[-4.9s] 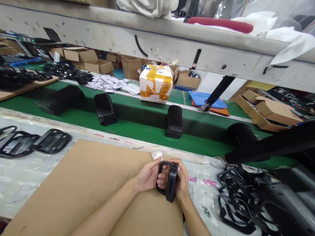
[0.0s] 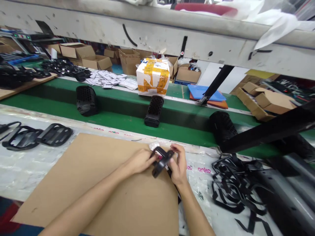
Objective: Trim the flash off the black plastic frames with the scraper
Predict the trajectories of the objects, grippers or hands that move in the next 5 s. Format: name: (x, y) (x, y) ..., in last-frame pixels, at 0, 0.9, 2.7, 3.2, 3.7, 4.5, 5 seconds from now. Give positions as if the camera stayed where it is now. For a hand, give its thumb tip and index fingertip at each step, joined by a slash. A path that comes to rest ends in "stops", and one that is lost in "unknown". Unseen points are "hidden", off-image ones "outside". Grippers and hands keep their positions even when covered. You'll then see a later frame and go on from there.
black plastic frame: (162, 161) (152, 151) (157, 150) hidden hidden (160, 157) (162, 156)
tape-wrapped hammer with black handle: (167, 169) (178, 183) hidden (175, 168) (167, 168) (172, 159) (169, 189)
left hand: (157, 154)/(154, 162) (146, 149)/(148, 139) (148, 148)/(154, 143) unknown
right hand: (172, 156)/(172, 147) (183, 191)/(172, 187) unknown

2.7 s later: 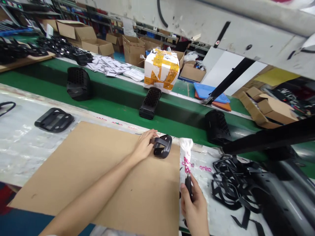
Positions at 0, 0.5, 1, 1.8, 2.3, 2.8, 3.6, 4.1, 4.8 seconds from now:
black plastic frame: (161, 146) hidden hidden (164, 153) (165, 152) (166, 151) (166, 149) (163, 148) (162, 163)
tape-wrapped hammer with black handle: hidden (182, 165) (172, 164) (179, 156) (171, 184) (178, 183) (189, 182) (186, 183) (182, 185)

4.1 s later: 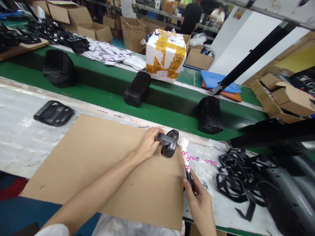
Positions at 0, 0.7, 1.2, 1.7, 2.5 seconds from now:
black plastic frame: (168, 142) (167, 157) (170, 157) (167, 153) (169, 151)
left hand: (160, 139)/(164, 137) (166, 141)/(166, 144) (168, 145)/(168, 142) (166, 139)/(166, 148) (167, 139)/(168, 142)

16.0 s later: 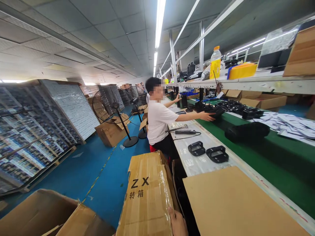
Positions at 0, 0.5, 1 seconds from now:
taped cardboard box marked ZX: (147, 195) (145, 203) (146, 212)
open cardboard box with cardboard scraps: (54, 218) outside outside
right hand: (166, 204)/(165, 214) (168, 206)/(166, 217) (169, 208)/(167, 222)

